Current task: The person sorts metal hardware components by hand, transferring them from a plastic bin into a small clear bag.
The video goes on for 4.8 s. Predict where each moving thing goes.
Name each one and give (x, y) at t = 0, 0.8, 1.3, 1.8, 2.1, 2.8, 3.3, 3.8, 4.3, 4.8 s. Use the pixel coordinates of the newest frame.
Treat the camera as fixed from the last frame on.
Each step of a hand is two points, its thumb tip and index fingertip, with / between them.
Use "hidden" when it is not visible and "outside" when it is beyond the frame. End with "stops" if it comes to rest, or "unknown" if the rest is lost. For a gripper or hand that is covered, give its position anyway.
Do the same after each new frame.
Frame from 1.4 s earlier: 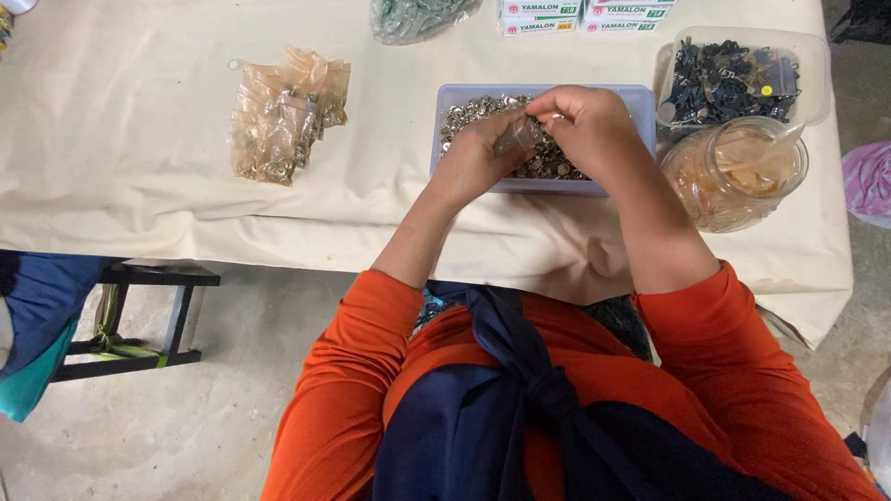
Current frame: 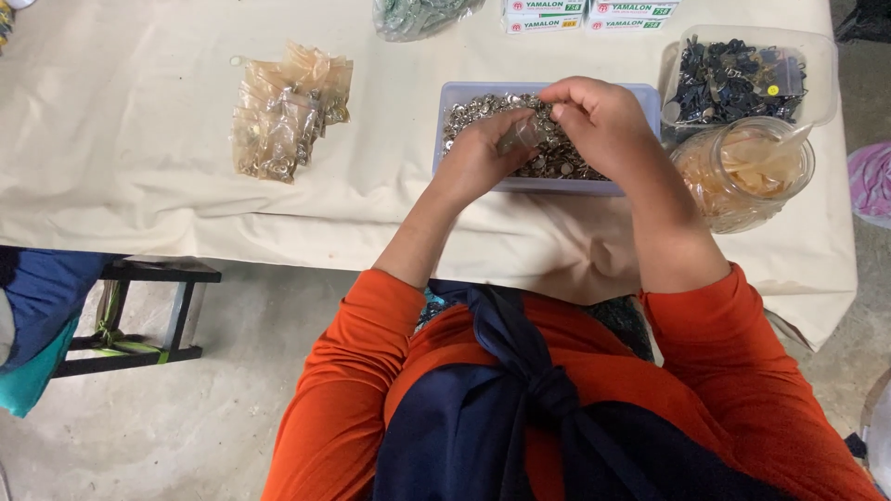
pinch of silver metal fasteners: hidden (565, 134) (572, 126) (582, 120) (567, 119) (560, 112) (575, 116) (539, 126) hidden hidden
right hand: (559, 110)/(542, 104) (573, 140)/(570, 131) (575, 123)/(575, 115) (587, 111)/(584, 103) (574, 115)/(570, 109) (561, 111)/(555, 105) (576, 125)/(558, 97) (554, 121)/(533, 107) (557, 126)/(524, 112) (562, 154)/(554, 127)

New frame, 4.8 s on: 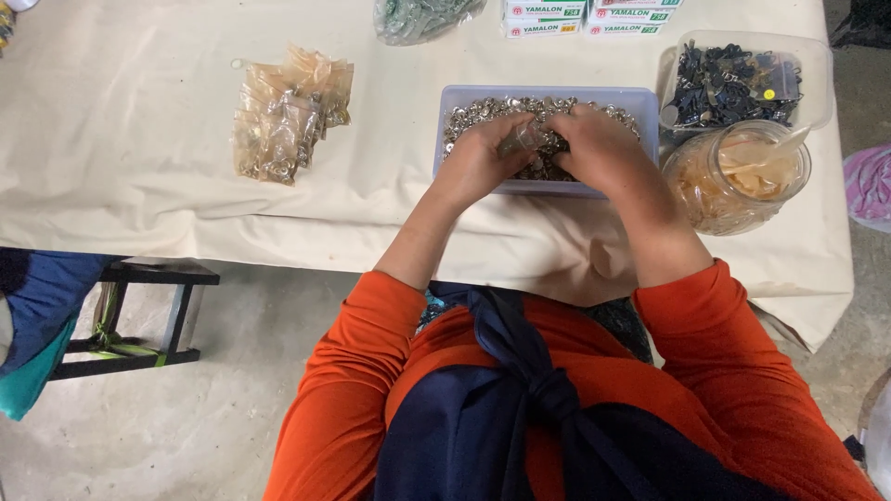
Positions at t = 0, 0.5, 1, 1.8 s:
right hand: (562, 155)/(554, 129) (574, 133)/(568, 122) (579, 112)/(575, 114) (564, 117)/(564, 119)

